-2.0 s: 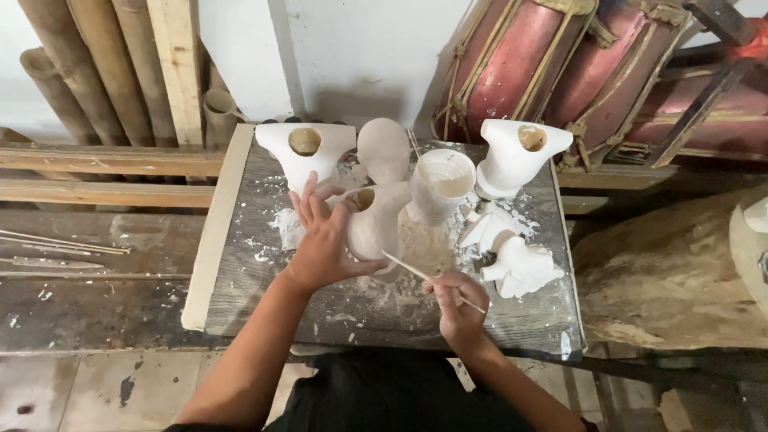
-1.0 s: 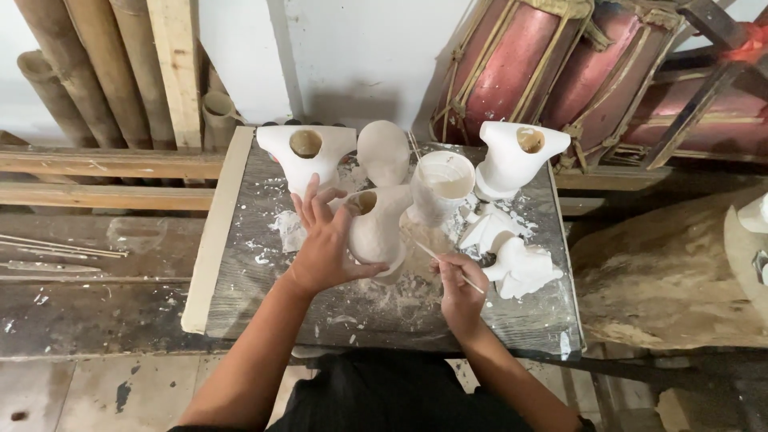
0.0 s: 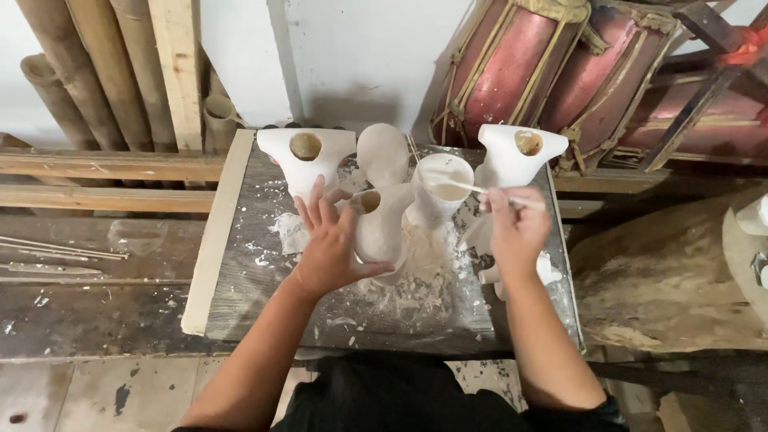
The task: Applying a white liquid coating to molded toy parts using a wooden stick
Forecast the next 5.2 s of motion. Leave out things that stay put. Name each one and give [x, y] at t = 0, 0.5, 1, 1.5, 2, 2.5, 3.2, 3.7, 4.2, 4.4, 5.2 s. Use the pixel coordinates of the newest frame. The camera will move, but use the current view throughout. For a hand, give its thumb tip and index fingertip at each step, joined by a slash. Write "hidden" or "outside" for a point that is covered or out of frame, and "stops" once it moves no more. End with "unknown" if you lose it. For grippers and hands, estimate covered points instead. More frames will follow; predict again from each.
thin wooden applicator stick: [482, 191] [449, 165] [467, 177] [482, 192] [460, 244] [446, 255] [447, 252] [445, 256] [444, 257] [440, 262] [448, 258]
right hand: [494, 187]/[497, 196] [447, 175]/[445, 173] [464, 183]/[455, 180] [483, 181]/[483, 191] [472, 249]/[468, 245] [458, 256]/[455, 254] [449, 253]/[443, 250] [445, 256]/[438, 254] [441, 256]/[435, 256] [444, 261]/[438, 262] [447, 257]/[442, 257]

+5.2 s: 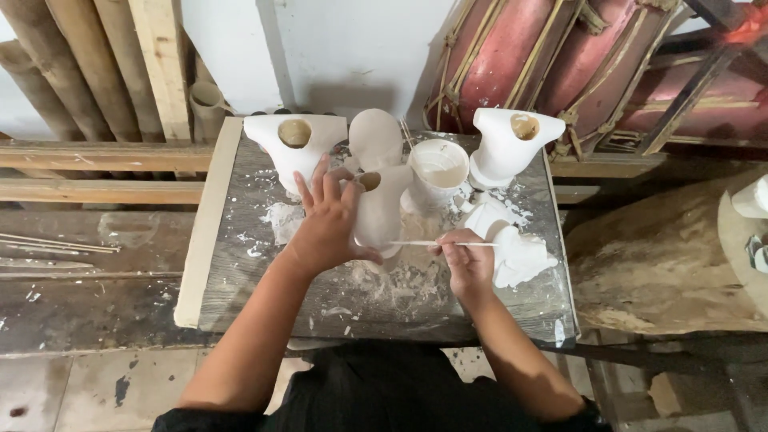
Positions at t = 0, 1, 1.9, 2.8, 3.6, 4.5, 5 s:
thin wooden applicator stick: [443, 244] [439, 248] [441, 247] [443, 242] [442, 243] [435, 249] [430, 231]
left hand: [379, 271]/[360, 193] [380, 271]/[360, 193] [381, 281]/[357, 195] [375, 242]/[361, 192] [379, 245]/[364, 195] [376, 246]/[363, 191] [372, 236]/[362, 193]
right hand: [441, 242]/[436, 243] [439, 248]/[433, 249] [441, 247]/[434, 248] [444, 241]/[438, 241] [442, 243]/[434, 244] [427, 251]/[421, 252] [442, 221]/[440, 224]

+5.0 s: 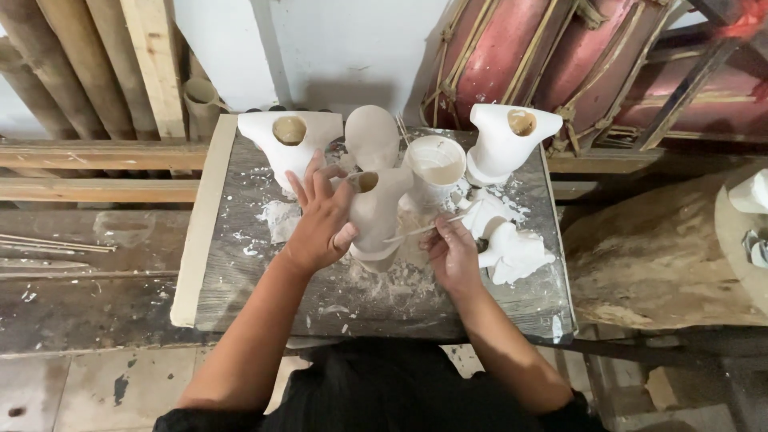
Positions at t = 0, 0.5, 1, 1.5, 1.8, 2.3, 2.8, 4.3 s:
thin wooden applicator stick: [426, 229] [428, 231] [426, 232] [444, 233] [436, 241] [444, 235] [440, 244] [425, 156]
right hand: [438, 219]/[436, 223] [435, 224]/[431, 228] [443, 226]/[443, 226] [457, 232]/[451, 236] [444, 237]/[441, 242] [457, 233]/[453, 237] [456, 240]/[451, 243] [430, 154]/[423, 157]

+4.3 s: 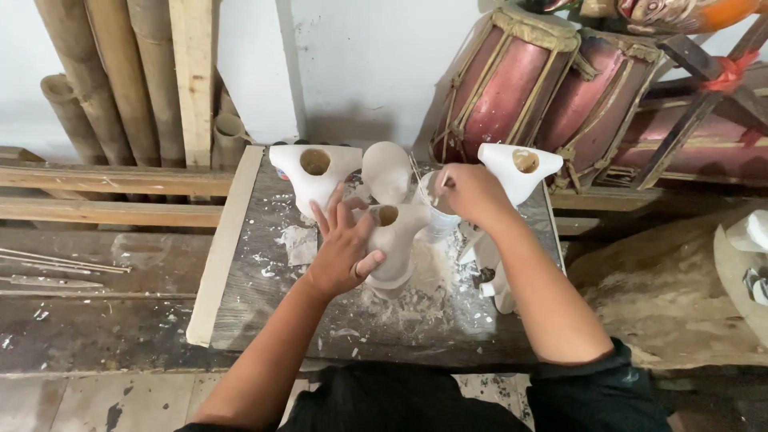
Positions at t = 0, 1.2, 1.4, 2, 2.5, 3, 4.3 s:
thin wooden applicator stick: [439, 192] [498, 197] [467, 239] [458, 253] [450, 256] [432, 262] [439, 266]
left hand: [392, 259]/[377, 224] [389, 254]/[375, 221] [391, 254]/[377, 219] [387, 255]/[376, 224] [387, 259]/[378, 224] [383, 249]/[378, 228] [358, 216]/[401, 232]
right hand: [444, 190]/[438, 192] [525, 196]/[525, 194] [489, 230]/[491, 230] [473, 245]/[476, 246] [468, 244]/[469, 245] [444, 250]/[447, 248] [460, 250]/[456, 247]

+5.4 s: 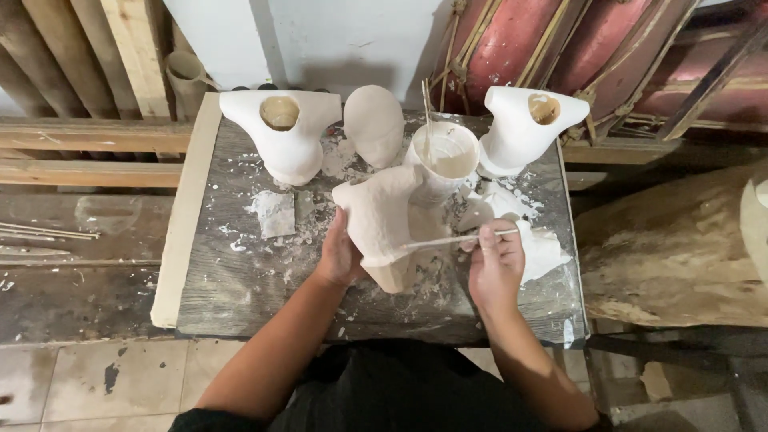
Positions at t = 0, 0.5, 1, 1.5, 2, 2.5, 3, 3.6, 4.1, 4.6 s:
thin wooden applicator stick: [458, 239] [458, 260] [441, 215] [442, 223] [448, 247] [450, 251] [447, 253] [462, 224] [463, 225] [445, 259]
left hand: [332, 190]/[388, 191] [343, 201]/[380, 191] [333, 201]/[385, 200] [335, 203]/[380, 203] [337, 202]/[378, 198] [341, 203]/[379, 196] [342, 206]/[379, 199] [339, 211]/[330, 180] [359, 225]/[351, 183] [354, 219]/[360, 183]
right hand: [486, 227]/[485, 229] [466, 263]/[473, 260] [450, 214]/[451, 211] [452, 227]/[446, 224] [438, 250]/[437, 256] [434, 253]/[433, 261] [434, 253]/[432, 263] [467, 222]/[461, 229] [467, 223]/[461, 228] [433, 261]/[427, 265]

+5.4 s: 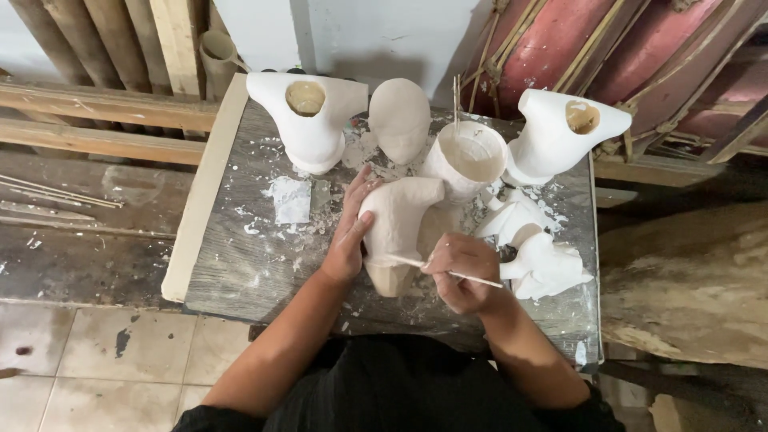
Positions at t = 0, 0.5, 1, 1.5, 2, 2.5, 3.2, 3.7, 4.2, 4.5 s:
thin wooden applicator stick: [444, 271] [444, 262] [454, 257] [462, 253] [459, 255] [457, 255] [452, 264] [449, 262] [444, 264] [438, 256]
right hand: [433, 271]/[428, 275] [435, 261]/[426, 266] [445, 256]/[435, 261] [453, 251]/[448, 260] [451, 255]/[445, 264] [448, 253]/[443, 264] [441, 261]/[438, 272] [438, 262]/[434, 270] [431, 264]/[426, 273] [430, 258]/[421, 264]

